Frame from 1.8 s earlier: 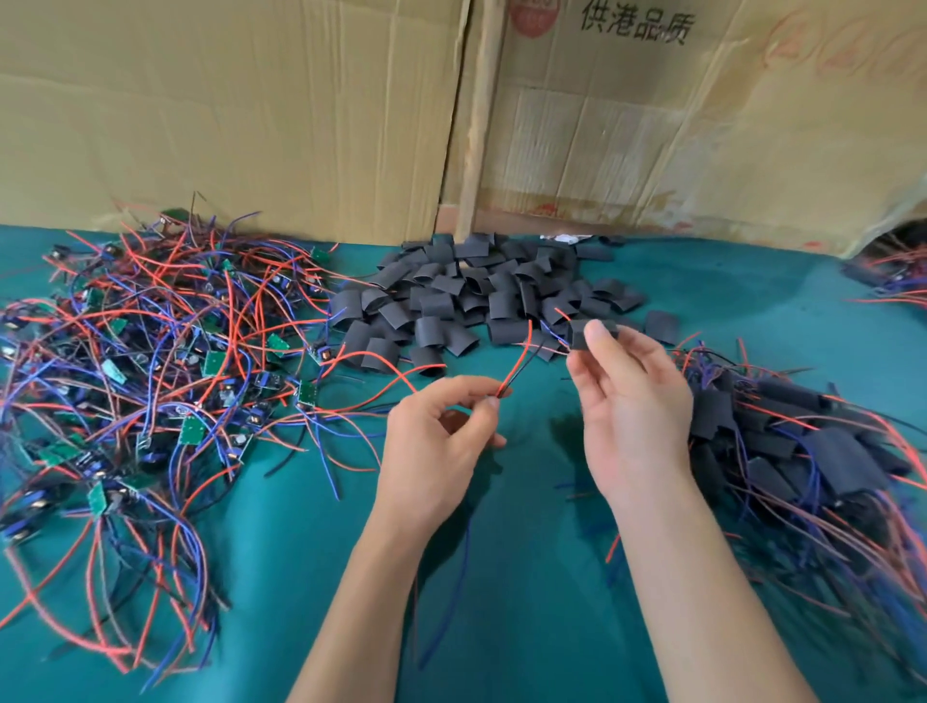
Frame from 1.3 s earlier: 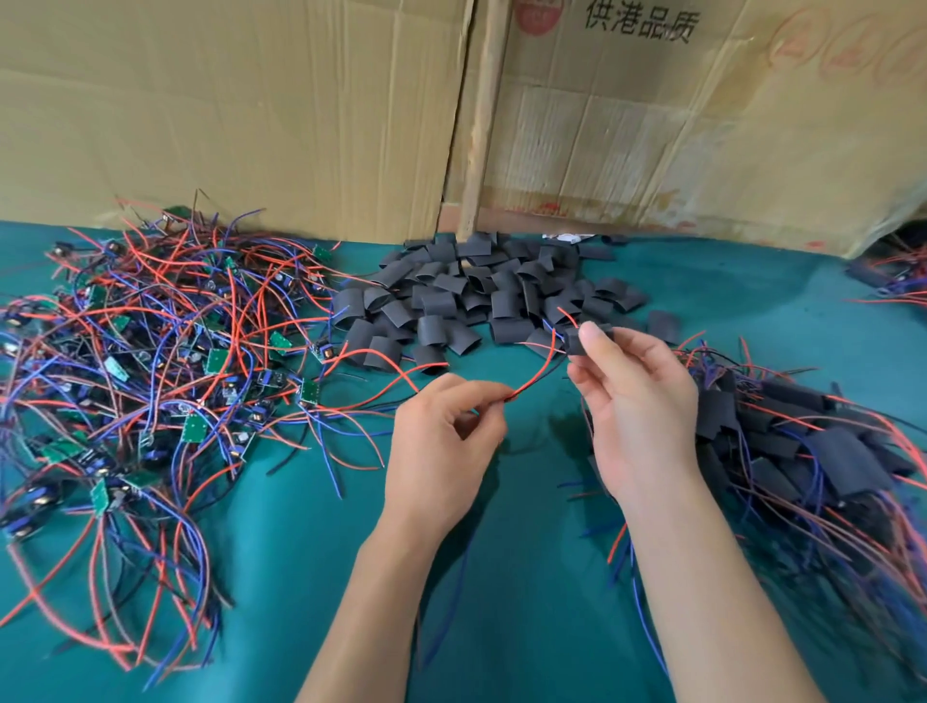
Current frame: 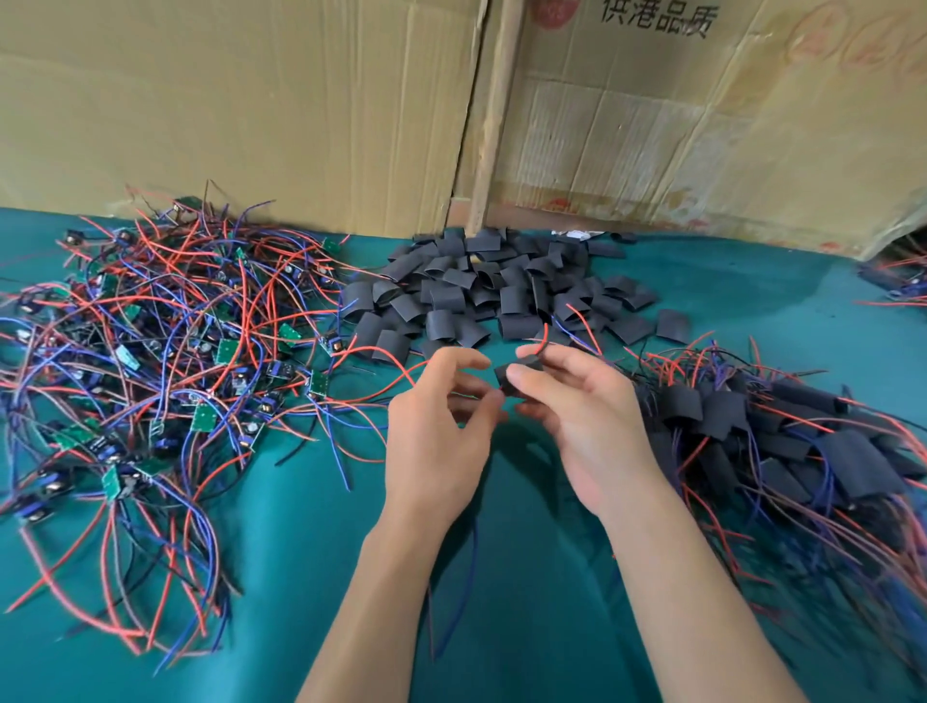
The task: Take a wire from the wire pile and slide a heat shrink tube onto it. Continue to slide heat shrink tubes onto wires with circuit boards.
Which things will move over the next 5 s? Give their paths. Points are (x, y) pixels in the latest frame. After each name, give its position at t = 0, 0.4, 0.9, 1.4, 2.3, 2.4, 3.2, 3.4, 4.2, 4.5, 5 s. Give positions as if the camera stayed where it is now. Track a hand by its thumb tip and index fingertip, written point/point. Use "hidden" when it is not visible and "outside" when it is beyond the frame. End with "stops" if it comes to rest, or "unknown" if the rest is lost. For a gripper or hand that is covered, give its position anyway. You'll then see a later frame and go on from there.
circuit board with wires: (485, 406) (489, 415) (501, 390) (512, 386) (716, 379) hidden hidden hidden hidden hidden hidden
black heat shrink tube: (514, 375) (544, 364) (523, 368) (538, 361) (716, 372) hidden hidden hidden hidden hidden hidden
circuit board with wires: hidden hidden hidden hidden hidden hidden (434, 304) (448, 399) (452, 387) (465, 381) (484, 391)
black heat shrink tube: hidden hidden hidden hidden hidden hidden hidden hidden hidden (502, 342) (498, 371)
left hand: (491, 396)/(492, 371) (512, 409)/(512, 388) (492, 413)/(499, 388) (501, 402)/(501, 395) (519, 398)/(510, 416) (522, 406)/(515, 423) (448, 378)/(456, 351) (426, 385)/(444, 355) (442, 392)/(462, 377) (462, 376)/(478, 374) (476, 381)/(495, 367)
right hand: (511, 376)/(518, 355) (533, 370)/(539, 347) (514, 372)/(518, 348) (524, 365)/(523, 343) (729, 349)/(746, 344) (754, 327)/(767, 322) (535, 257)/(507, 272) (548, 406)/(529, 414) (474, 339)/(479, 337) (501, 365)/(519, 369) (496, 401)/(485, 353)

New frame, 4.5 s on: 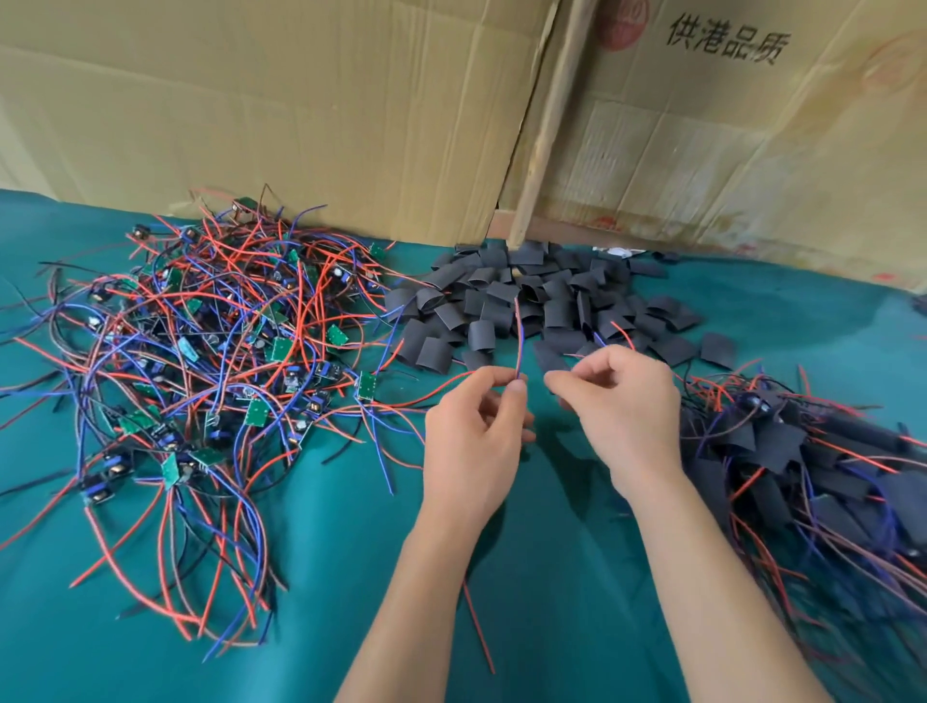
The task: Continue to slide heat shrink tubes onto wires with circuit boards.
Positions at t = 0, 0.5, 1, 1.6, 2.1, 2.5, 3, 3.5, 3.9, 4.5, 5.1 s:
circuit board with wires: (513, 394) (531, 406) (549, 433) (538, 439) (527, 424) (528, 435) (560, 401) (549, 389) (716, 365) hidden hidden
black heat shrink tube: (550, 358) (548, 387) (652, 352) (616, 361) (572, 384) (619, 355) (603, 361) (555, 375) (716, 355) hidden hidden
left hand: (509, 389)/(526, 389) (523, 396)/(543, 382) (557, 424)/(590, 421) (558, 431)/(578, 429) (553, 415)/(540, 400) (563, 444)/(554, 413) (538, 407)/(555, 422) (535, 400)/(522, 438) (553, 401)/(544, 433) (560, 451)/(547, 449) (563, 446)/(545, 453)
right hand: (548, 381)/(566, 386) (545, 418)/(536, 368) (640, 358)/(666, 348) (612, 374)/(631, 345) (567, 397)/(573, 362) (603, 371)/(617, 346) (588, 370)/(600, 352) (546, 390)/(548, 366) (696, 373)/(714, 335) (444, 411)/(436, 400) (435, 389)/(425, 396)

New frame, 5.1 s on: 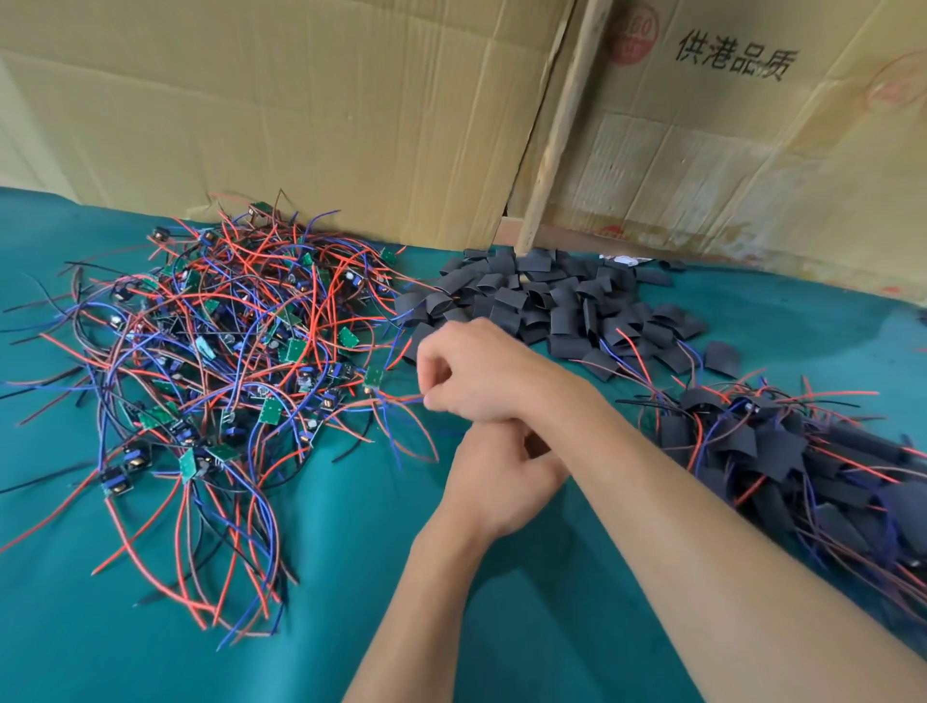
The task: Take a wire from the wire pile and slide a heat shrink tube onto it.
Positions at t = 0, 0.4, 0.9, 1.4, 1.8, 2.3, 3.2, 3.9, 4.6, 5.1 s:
circuit board with wires: (374, 377) (391, 375) (440, 372) (386, 376) (472, 375) (495, 395) (542, 387) (590, 380) (534, 414) (717, 372)
black heat shrink tube: hidden hidden hidden hidden (580, 358) (573, 375) (558, 415) (616, 417) (567, 427) (723, 413)
left hand: (566, 449)/(549, 456) (480, 385)/(503, 382) (469, 371)/(467, 382) (401, 338)/(393, 416) (475, 368)/(489, 384) (500, 401)/(530, 362) (466, 361)/(511, 379) (543, 482)/(565, 516) (508, 399)/(520, 388) (338, 360)/(323, 346)
right hand: (443, 391)/(433, 398) (524, 316)/(525, 326) (521, 517)/(529, 525) (484, 378)/(503, 366) (558, 374)/(553, 368) (513, 423)/(514, 402) (515, 410)/(520, 393) (588, 375)/(570, 375) (511, 420)/(495, 397) (726, 355)/(684, 366)

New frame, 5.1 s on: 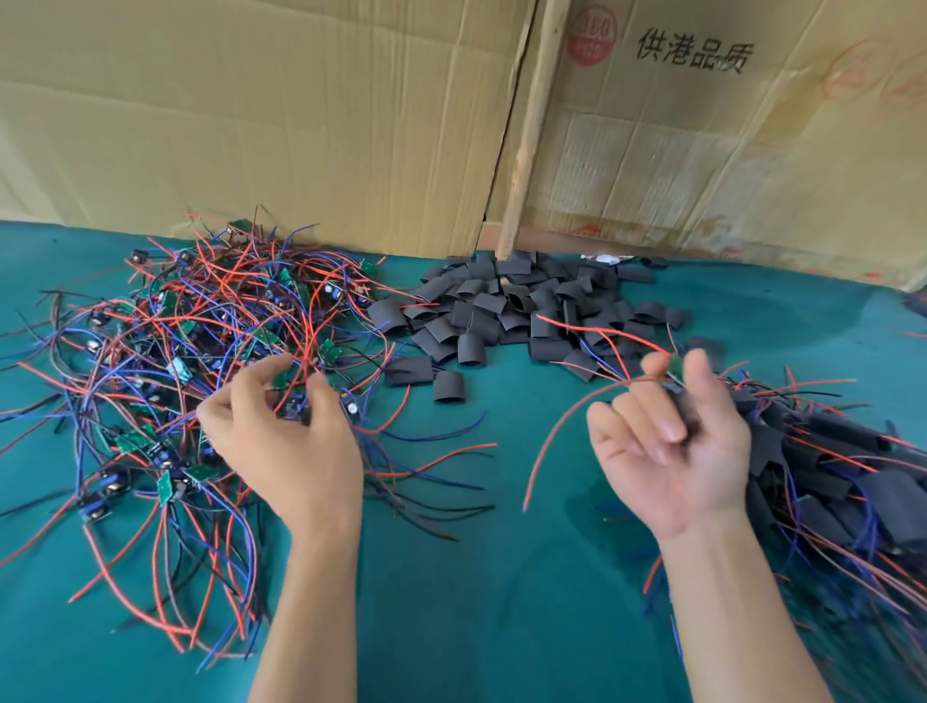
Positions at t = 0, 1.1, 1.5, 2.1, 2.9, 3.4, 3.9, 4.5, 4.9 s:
circuit board with wires: (675, 370) (480, 424) (481, 422) (487, 429) (519, 450) (514, 448) (514, 447) (507, 442) (501, 432)
black heat shrink tube: (687, 410) (532, 421) (503, 431) (594, 386) (624, 366) (628, 370) (634, 369) (614, 385) (533, 405)
left hand: (310, 375)/(295, 361) (474, 419)/(491, 411) (479, 401)/(480, 408) (496, 416)/(494, 424) (533, 451)/(531, 454) (530, 451)/(530, 443) (525, 449)/(529, 449) (525, 442)/(528, 443) (516, 421)/(522, 425)
right hand: (686, 352)/(647, 365) (538, 430)/(521, 367) (499, 418)/(477, 380) (587, 371)/(604, 369) (649, 349)/(662, 370) (649, 347)/(668, 369) (656, 347)/(674, 370) (618, 361)/(646, 356) (536, 389)/(574, 353)

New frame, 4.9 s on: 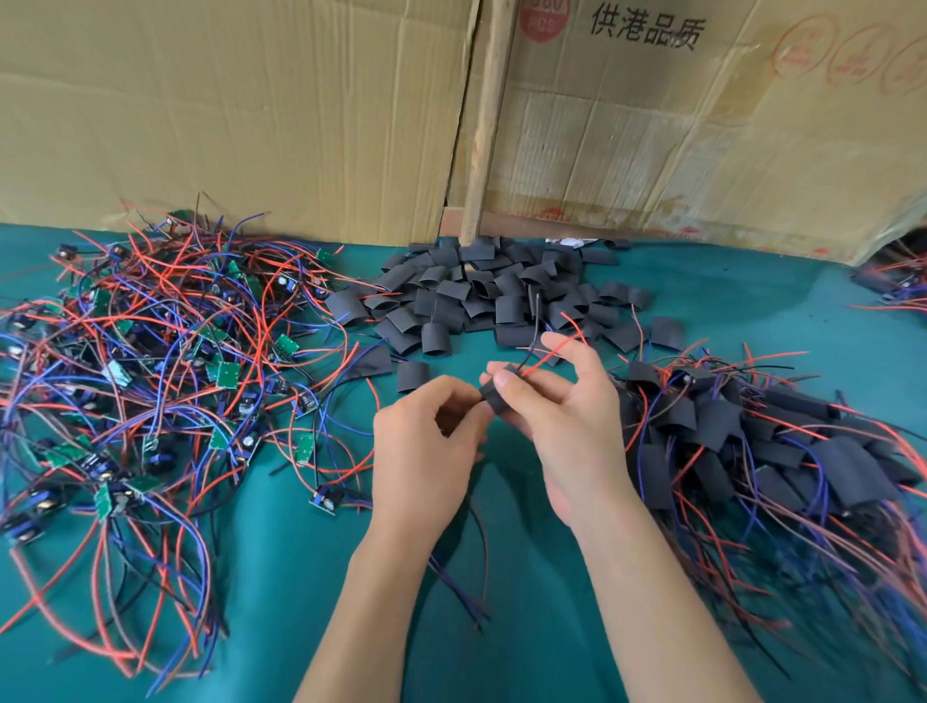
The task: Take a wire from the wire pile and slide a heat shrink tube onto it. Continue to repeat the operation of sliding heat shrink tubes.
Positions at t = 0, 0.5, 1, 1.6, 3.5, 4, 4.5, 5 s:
circuit board with wires: (466, 420) (482, 391) (493, 397) (494, 398) hidden hidden hidden hidden
black heat shrink tube: (498, 391) (551, 370) (518, 390) (511, 384) hidden hidden hidden hidden
circuit board with wires: (326, 499) (326, 499) (326, 499) (326, 499) (313, 438) (463, 281) (454, 379) (443, 394)
left hand: (482, 409)/(487, 412) (477, 412)/(472, 397) (483, 418)/(502, 402) (485, 414)/(491, 398) unknown
right hand: (501, 375)/(538, 337) (562, 350)/(591, 334) (513, 370)/(520, 352) (501, 389)/(499, 368) (338, 447)/(345, 441) (495, 277)/(495, 286) (470, 403)/(477, 415) (476, 463)/(494, 488)

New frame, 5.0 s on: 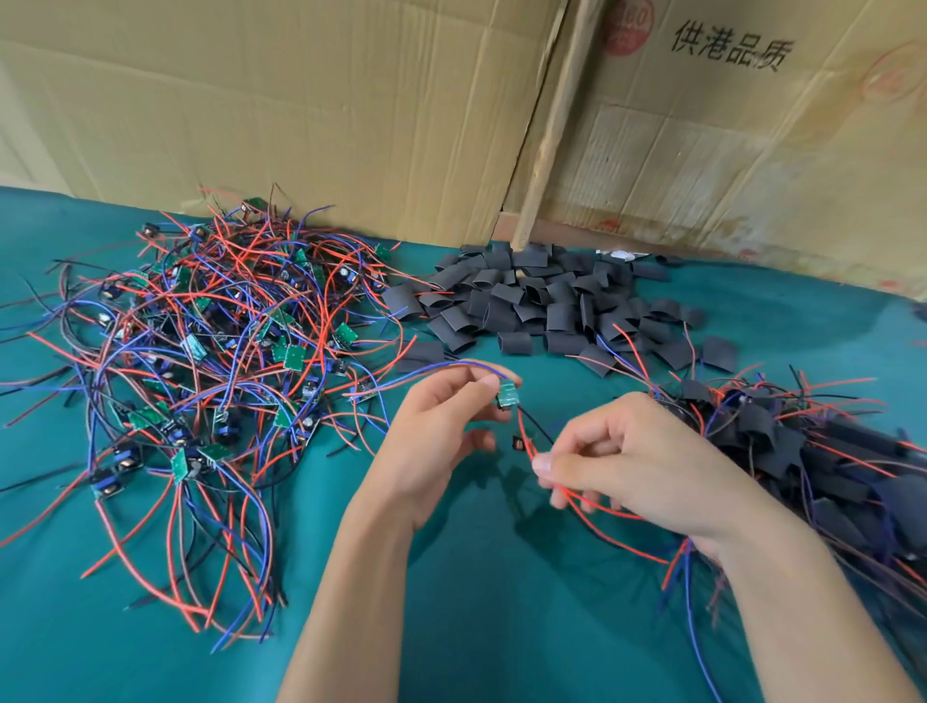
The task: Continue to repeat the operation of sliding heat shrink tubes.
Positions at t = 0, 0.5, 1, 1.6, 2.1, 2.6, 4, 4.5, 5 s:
circuit board with wires: (507, 394) (461, 399) (466, 399) (481, 396) (494, 404) (492, 405) (527, 392) (548, 411) (541, 404)
circuit board with wires: (520, 444) (528, 526) stops
black heat shrink tube: hidden hidden (506, 399) (526, 403) (653, 352) (636, 359) (568, 389) (565, 391) (551, 395)
left hand: (498, 380)/(518, 388) (477, 371)/(466, 379) (476, 378)/(481, 397) (484, 380)/(498, 394) (507, 392)/(526, 404) (504, 390)/(523, 403) (522, 405)/(520, 387) (532, 418)/(536, 390) (535, 419)/(526, 389)
right hand: (533, 466)/(550, 492) (463, 386)/(474, 351) (491, 435)/(507, 383) (516, 409)/(532, 382) (645, 363)/(672, 341) (630, 365)/(654, 345) (567, 399)/(587, 369) (571, 391)/(578, 361) (561, 398)/(557, 372)

